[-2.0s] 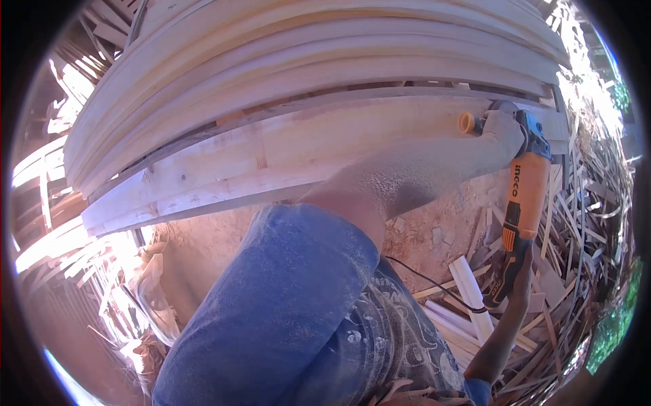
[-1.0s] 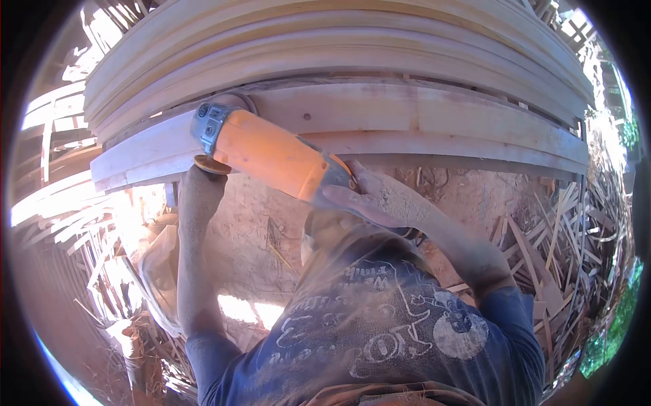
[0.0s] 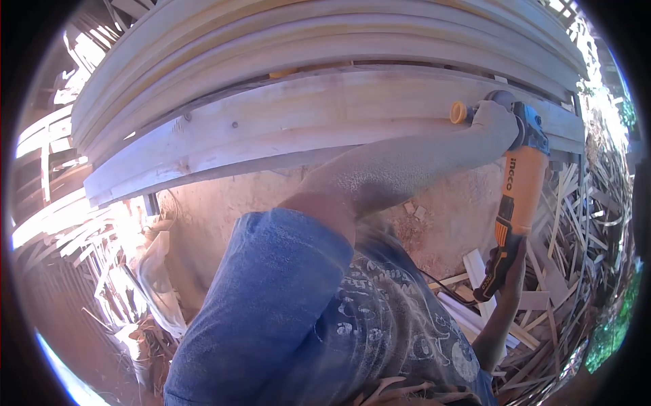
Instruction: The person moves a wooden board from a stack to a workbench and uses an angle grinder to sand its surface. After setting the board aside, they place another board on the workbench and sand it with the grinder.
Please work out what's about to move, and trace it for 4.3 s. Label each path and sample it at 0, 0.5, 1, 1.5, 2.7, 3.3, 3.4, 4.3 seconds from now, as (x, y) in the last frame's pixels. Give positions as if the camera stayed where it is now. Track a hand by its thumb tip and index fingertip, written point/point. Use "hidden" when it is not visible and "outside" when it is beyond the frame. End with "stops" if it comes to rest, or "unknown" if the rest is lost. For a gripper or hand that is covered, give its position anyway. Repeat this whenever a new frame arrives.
orange angle grinder: (523, 188) (323, 165) (218, 161) (470, 178) (315, 139) (540, 193) (528, 191) (174, 161)
left hand: (496, 136)/(496, 131) (256, 161)/(250, 153) (183, 172)/(179, 172) (420, 139)/(421, 140) (256, 147)/(245, 146) (520, 142)/(521, 139) (500, 146)/(502, 140) (148, 182)/(148, 177)
right hand: (526, 239)/(501, 244) (370, 226)/(374, 212) (248, 206)/(273, 172) (484, 241)/(482, 225) (374, 191)/(383, 164) (536, 241)/(518, 243) (528, 243)/(510, 243) (201, 183)/(229, 161)

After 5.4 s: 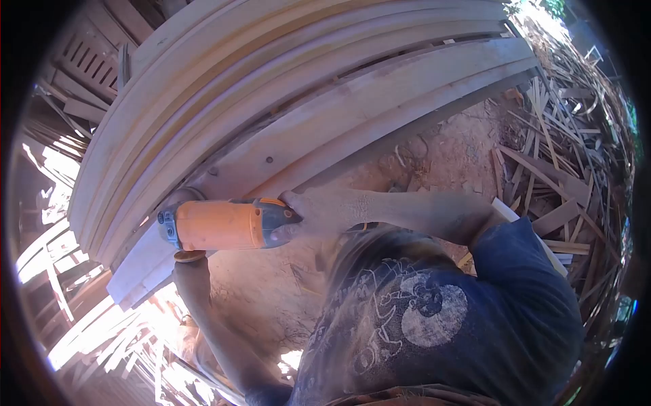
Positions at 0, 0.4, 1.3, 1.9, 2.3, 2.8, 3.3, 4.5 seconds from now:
orange angle grinder: (222, 225) (377, 163) (506, 100) (433, 95) (514, 78) (556, 77) (506, 68) (540, 79)
left hand: (202, 250)/(197, 254) (322, 178)/(307, 181) (474, 86)/(467, 83) (393, 115)/(381, 123) (489, 75)/(479, 74) (539, 60)/(537, 58) (480, 68)/(474, 67) (515, 65)/(513, 63)
right hand: (282, 237)/(289, 208) (433, 201)/(433, 174) (530, 132)/(520, 131) (493, 111)/(476, 103) (544, 100)/(533, 100) (568, 101)/(562, 107) (535, 90)/(523, 86) (558, 104)/(550, 109)

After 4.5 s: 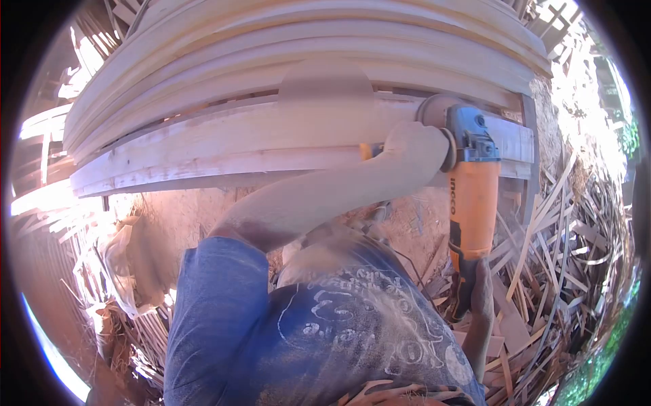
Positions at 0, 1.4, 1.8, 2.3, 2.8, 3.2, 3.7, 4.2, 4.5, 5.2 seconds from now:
orange angle grinder: (474, 203) (517, 215) (342, 193) (209, 179) (405, 212) (276, 181) (446, 202) (545, 221) (525, 210) (526, 228)
left hand: (426, 157)/(428, 154) (490, 164)/(492, 160) (272, 175)/(268, 165) (174, 183)/(175, 178) (360, 155)/(362, 150) (232, 168)/(223, 166) (395, 171)/(386, 165) (538, 191)/(535, 183) (506, 176)/(503, 171) (507, 194)/(500, 188)
right hand: (484, 258)/(469, 254) (517, 260)/(496, 262) (378, 248)/(379, 236) (241, 218)/(267, 196) (415, 274)/(392, 276) (307, 237)/(330, 218) (467, 255)/(465, 238) (544, 258)/(529, 255) (535, 250)/(522, 241) (534, 265)/(520, 254)

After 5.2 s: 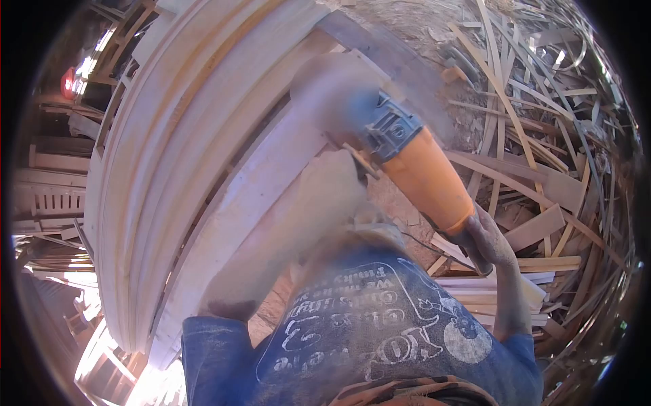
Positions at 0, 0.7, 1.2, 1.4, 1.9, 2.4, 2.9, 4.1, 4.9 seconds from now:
orange angle grinder: (425, 178) (338, 187) (418, 124) (455, 113) (293, 210) (447, 113) (307, 193) (273, 219) (427, 148)
left hand: (360, 176)/(353, 172) (283, 209)/(281, 198) (358, 126)/(355, 123) (394, 99)/(389, 97) (272, 237)/(259, 234) (387, 111)/(375, 108) (260, 222)/(257, 219) (234, 241)/(231, 241) (347, 151)/(348, 147)
right hand: (465, 216)/(453, 198) (397, 216)/(395, 191) (474, 158)/(459, 156) (498, 151)/(482, 160) (350, 221)/(358, 185) (493, 142)/(475, 152) (368, 208)/(371, 185) (329, 230)/(335, 213) (481, 178)/(465, 187)

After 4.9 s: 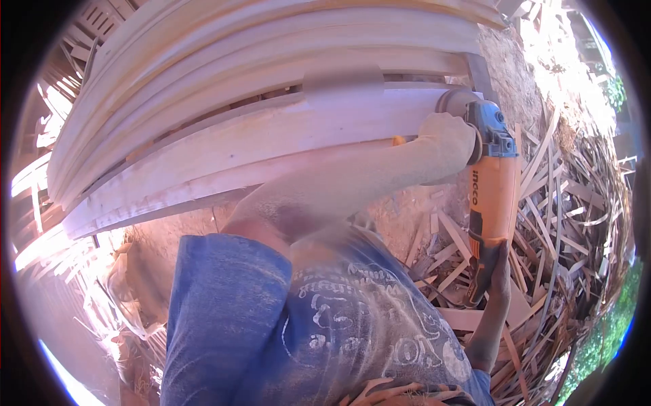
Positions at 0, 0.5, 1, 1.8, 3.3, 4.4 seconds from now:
orange angle grinder: (492, 195) (279, 190) (351, 206) (291, 213) (513, 194) (514, 183)
left hand: (453, 154)/(453, 152) (224, 192)/(221, 186) (291, 209)/(279, 207) (227, 197)/(222, 189) (488, 153)/(489, 150) (491, 146)/(487, 142)
right hand: (504, 242)/(484, 242) (329, 229)/(337, 207) (396, 245)/(397, 224) (331, 257)/(335, 238) (524, 232)/(505, 227) (525, 223)/(507, 219)

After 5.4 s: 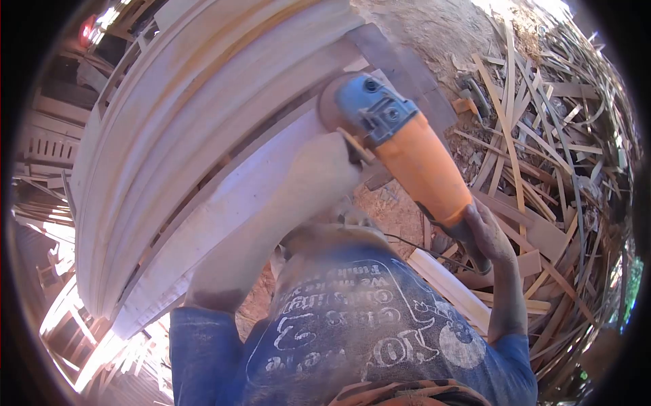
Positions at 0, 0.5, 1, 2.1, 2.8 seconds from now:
orange angle grinder: (422, 167) (452, 165) (323, 202) (323, 216) (419, 187)
left hand: (358, 167)/(352, 159) (392, 151)/(388, 142) (268, 226)/(264, 220) (273, 246)/(268, 238) (344, 182)/(343, 173)
right hand: (464, 206)/(452, 193) (483, 202)/(465, 202) (380, 229)/(385, 202) (380, 237)/(388, 210) (459, 226)/(444, 228)

